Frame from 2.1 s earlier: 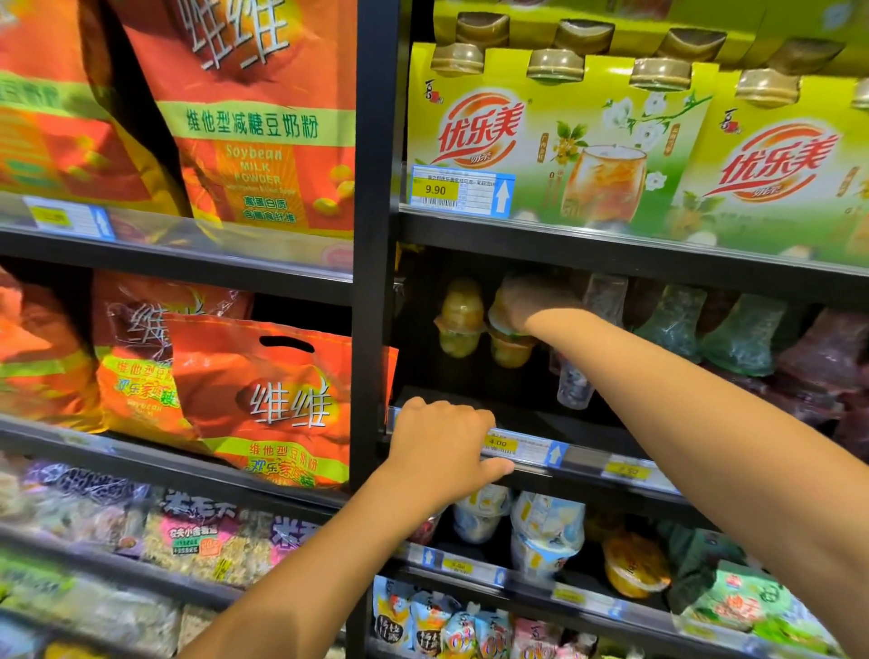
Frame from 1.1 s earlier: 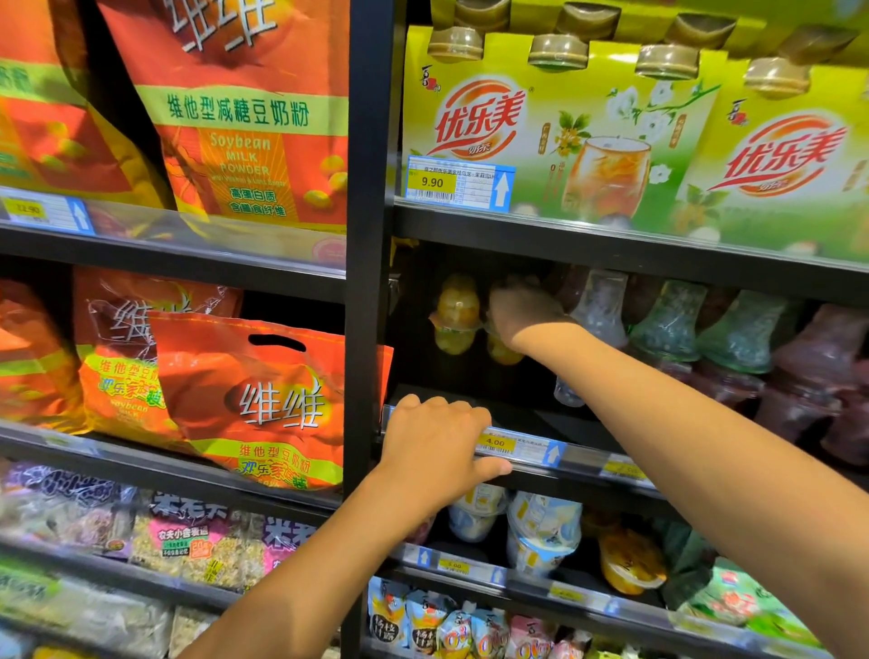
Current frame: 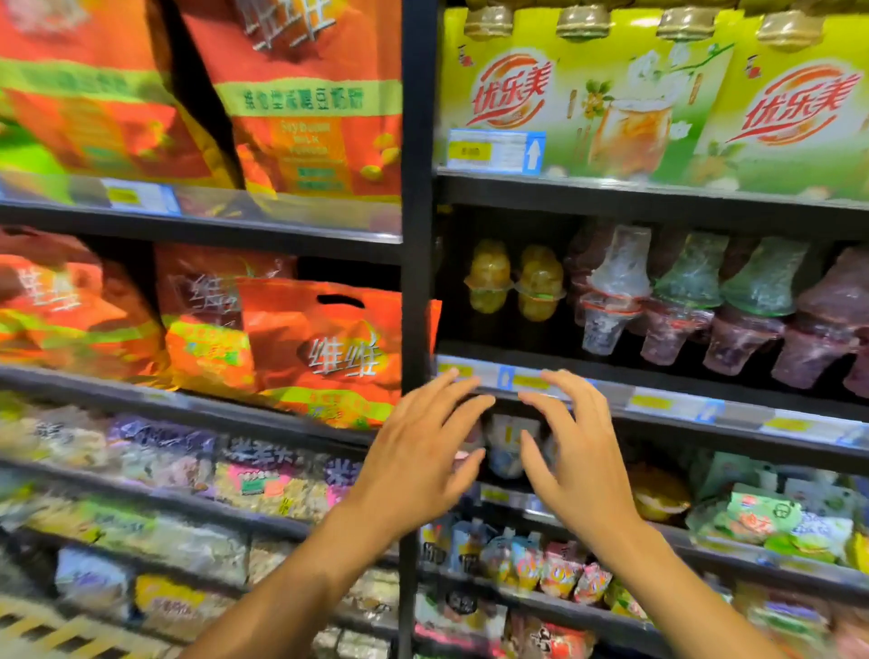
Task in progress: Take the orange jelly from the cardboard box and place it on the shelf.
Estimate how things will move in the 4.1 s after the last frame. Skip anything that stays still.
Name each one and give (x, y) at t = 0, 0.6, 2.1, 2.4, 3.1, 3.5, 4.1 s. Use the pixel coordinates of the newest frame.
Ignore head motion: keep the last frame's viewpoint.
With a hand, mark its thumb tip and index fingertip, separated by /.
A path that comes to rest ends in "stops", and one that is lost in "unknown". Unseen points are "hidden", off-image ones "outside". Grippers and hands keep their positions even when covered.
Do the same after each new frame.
orange jelly cup with green lid: hidden hidden outside outside outside outside (192, 482)
orange jelly cup with green lid: hidden hidden outside outside outside outside (128, 481)
left hand: (481, 450)/(486, 397) outside outside outside outside outside (116, 515)/(171, 444)
right hand: (527, 435)/(527, 399) outside outside outside outside outside/(229, 652) (184, 519)/(219, 436)

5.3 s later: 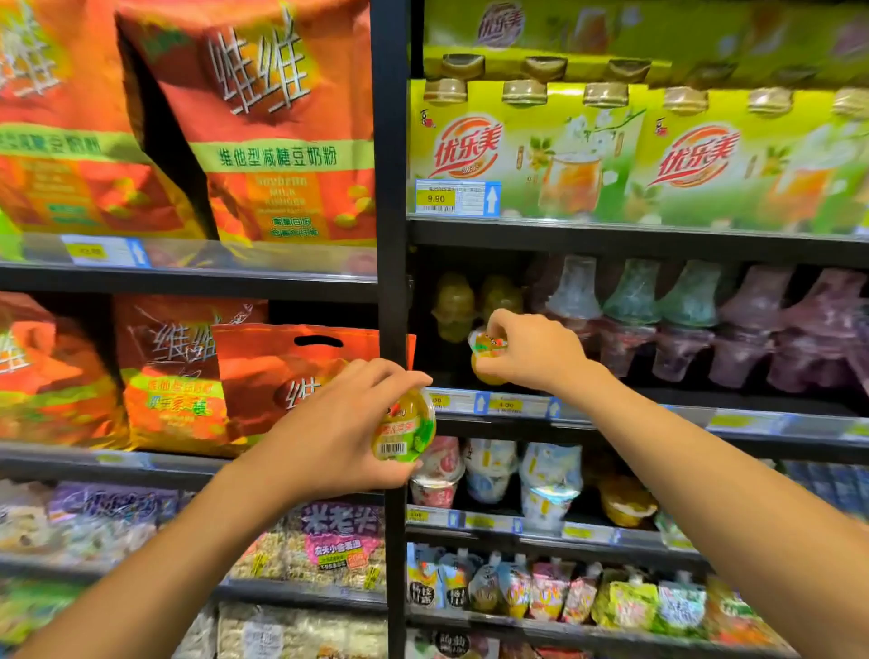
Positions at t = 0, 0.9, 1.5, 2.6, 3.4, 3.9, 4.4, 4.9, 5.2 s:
orange jelly cup with green lid: (489, 356) (456, 343) hidden (455, 348) (455, 348) (455, 348) hidden hidden hidden
orange jelly cup with green lid: (403, 427) (399, 400) (499, 349) (455, 309) (454, 318) (454, 318) hidden hidden hidden
left hand: (419, 469)/(436, 380) (421, 437)/(425, 357) (506, 364)/(477, 330) (488, 433)/(482, 384) (484, 428)/(484, 366) (408, 505)/(429, 438) outside/(165, 643) outside outside
right hand: (478, 365)/(494, 342) (469, 357)/(452, 331) (518, 361)/(500, 321) (453, 325)/(451, 289) (477, 355)/(490, 344) (457, 415)/(462, 385) (249, 624)/(277, 584) outside outside

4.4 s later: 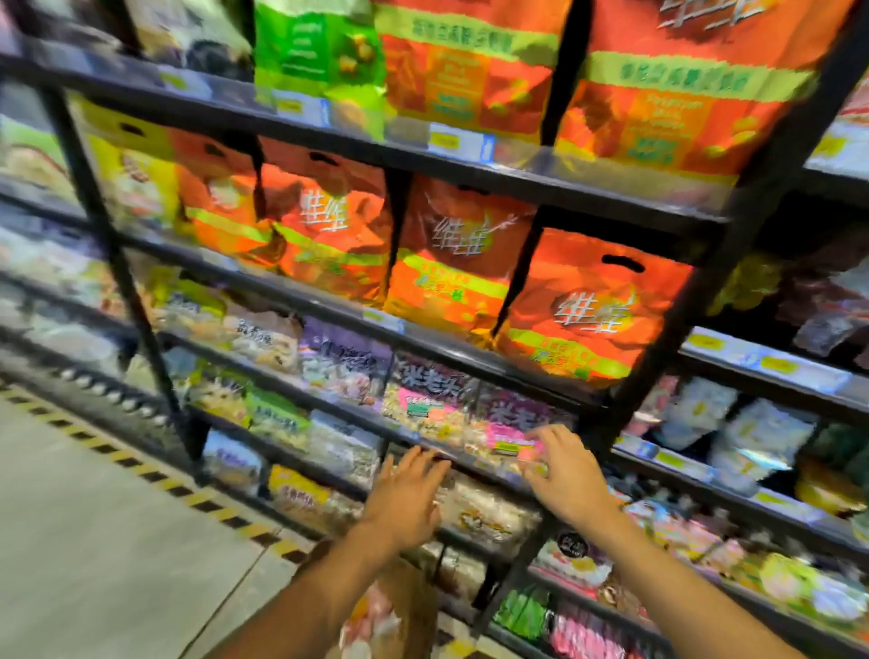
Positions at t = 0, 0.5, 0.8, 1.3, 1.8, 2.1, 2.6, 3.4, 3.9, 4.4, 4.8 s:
bright orange jelly cup: hidden (322, 582) (322, 582) (322, 582) (330, 588) (328, 589) (316, 597) (308, 586) (311, 593) (306, 520) (330, 435)
yellow-orange jelly cup: hidden hidden (326, 630) (326, 630) (326, 630) (326, 630) (326, 630) (319, 641) (365, 633) (387, 538) (425, 446)
left hand: (430, 508)/(439, 458) (321, 583)/(313, 546) (320, 613)/(313, 583) (315, 640)/(307, 604) (332, 612)/(327, 573) (323, 605)/(325, 578) (315, 607)/(306, 580) (312, 612)/(300, 585) (329, 654)/(307, 628) (325, 579)/(311, 536) (353, 469)/(352, 421)
right hand: (516, 467)/(523, 447) (390, 533)/(387, 514) (369, 569)/(369, 554) (363, 607)/(362, 597) (360, 603)/(362, 588) (368, 598)/(372, 582) (355, 632)/(355, 620) (319, 652)/(327, 628) (363, 645)/(364, 616) (376, 553)/(385, 515) (413, 462)/(431, 420)

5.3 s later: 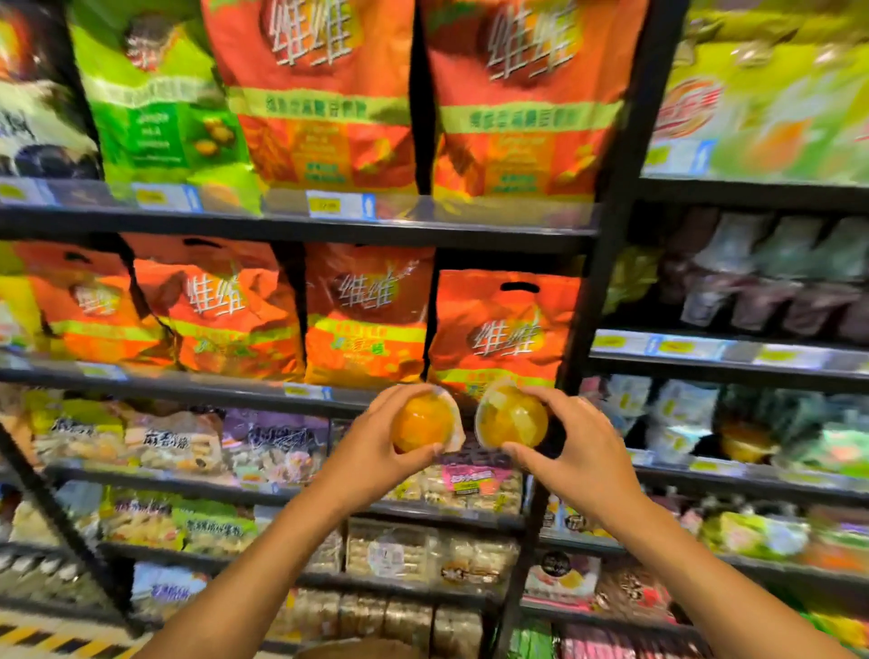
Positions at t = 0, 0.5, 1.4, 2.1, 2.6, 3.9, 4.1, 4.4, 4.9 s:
bright orange jelly cup: (425, 421) (631, 363) (633, 319) (629, 322) (629, 327) (691, 297) (706, 294) (703, 288) (659, 267)
yellow-orange jelly cup: (512, 419) (730, 366) (692, 307) (668, 321) (670, 320) hidden hidden hidden (651, 305)
left hand: (445, 445)/(437, 386) (670, 386)/(666, 324) (669, 340)/(656, 280) (665, 348)/(652, 288) (666, 348)/(646, 291) (721, 313)/(684, 249) (737, 309)/(699, 244) (711, 328)/(670, 273) (662, 372)/(661, 326)
right hand: (504, 451)/(520, 389) (749, 393)/(777, 329) (697, 326)/(726, 299) (704, 314)/(683, 309) (706, 308)/(684, 311) (732, 299)/(715, 256) (723, 320)/(712, 258) (711, 311)/(709, 257) (677, 276)/(700, 282)

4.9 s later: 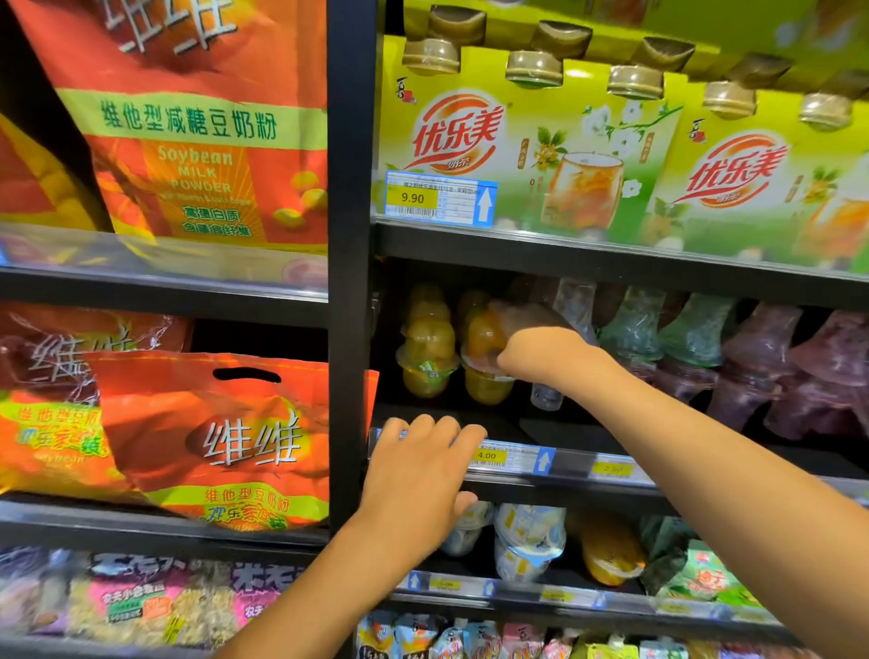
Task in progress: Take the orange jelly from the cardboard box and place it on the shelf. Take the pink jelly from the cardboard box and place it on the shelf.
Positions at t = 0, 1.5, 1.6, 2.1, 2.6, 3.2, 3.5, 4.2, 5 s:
left hand: (475, 491)/(476, 425) (496, 642)/(498, 537) outside/(477, 631) outside outside outside outside outside outside
right hand: (503, 354)/(525, 366) (578, 643)/(571, 565) outside/(563, 631) outside outside outside outside outside outside

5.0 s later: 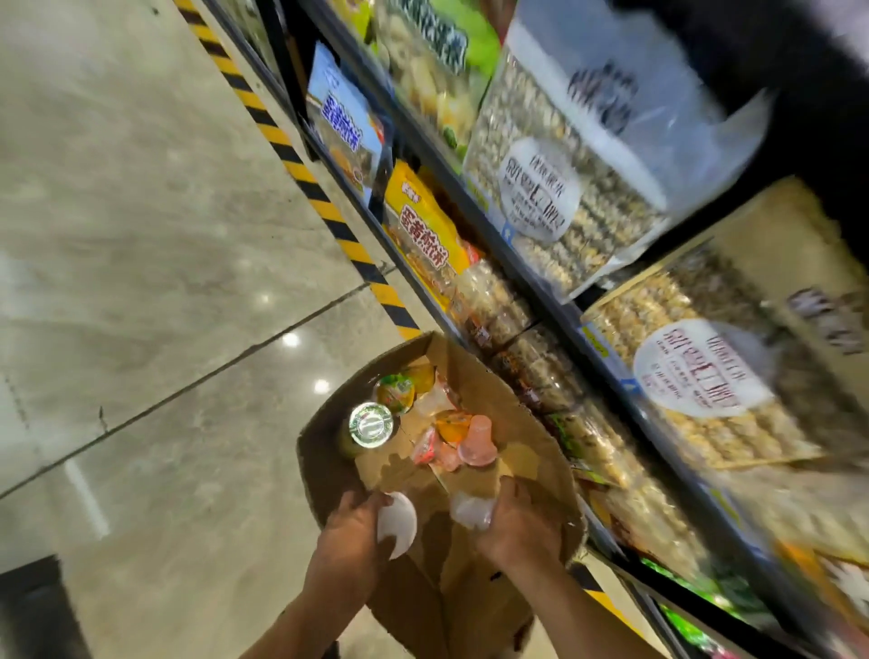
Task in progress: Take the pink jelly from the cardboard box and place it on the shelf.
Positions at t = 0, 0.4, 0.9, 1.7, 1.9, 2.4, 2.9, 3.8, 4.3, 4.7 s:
pale translucent jelly cup: (394, 524) (310, 610) hidden hidden hidden hidden hidden hidden hidden hidden
pale translucent jelly cup with pink rim: (474, 511) (500, 609) hidden hidden hidden hidden hidden hidden hidden hidden
left hand: (393, 528)/(385, 487) outside/(295, 571) unknown
right hand: (471, 532)/(503, 485) outside/(561, 570) unknown

